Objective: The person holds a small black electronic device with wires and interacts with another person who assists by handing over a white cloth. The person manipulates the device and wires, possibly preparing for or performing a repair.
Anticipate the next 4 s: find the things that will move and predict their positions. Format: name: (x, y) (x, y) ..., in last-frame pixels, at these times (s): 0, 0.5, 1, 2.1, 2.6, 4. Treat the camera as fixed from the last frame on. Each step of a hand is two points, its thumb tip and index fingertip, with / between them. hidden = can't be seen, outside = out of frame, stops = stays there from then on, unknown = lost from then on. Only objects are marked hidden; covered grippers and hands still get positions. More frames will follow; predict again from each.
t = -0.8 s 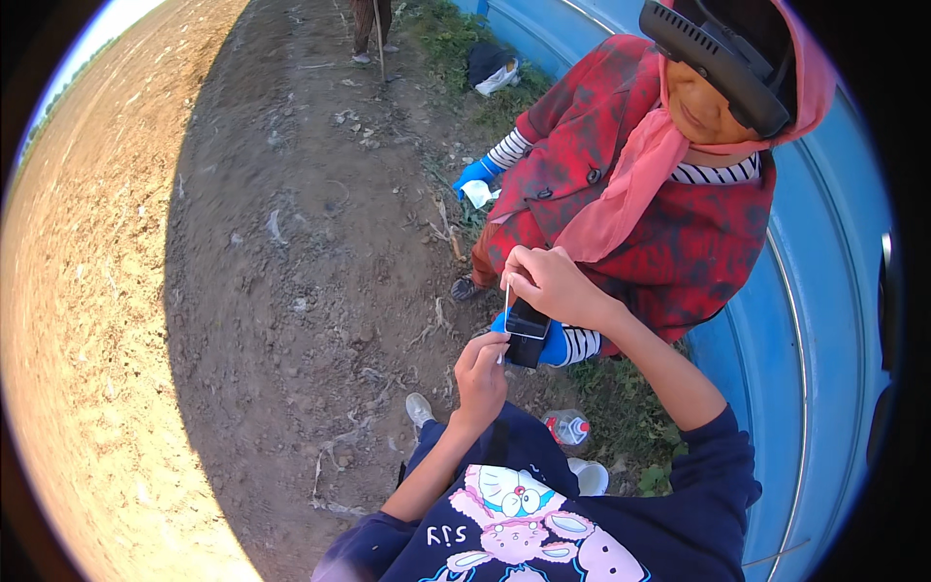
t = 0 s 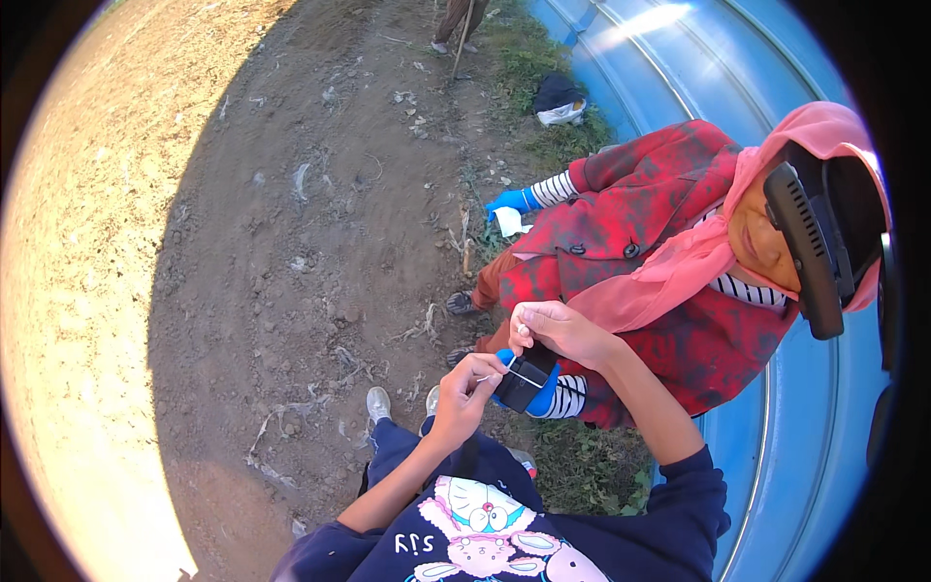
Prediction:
white zip tie: (511, 362) (521, 360) (520, 351) (518, 329) (519, 348) (506, 349)
right hand: (519, 309)/(524, 337) (533, 334)/(512, 330) (544, 331)/(529, 324) (520, 310)/(524, 321) (512, 317)/(516, 324) (491, 322)/(497, 329)

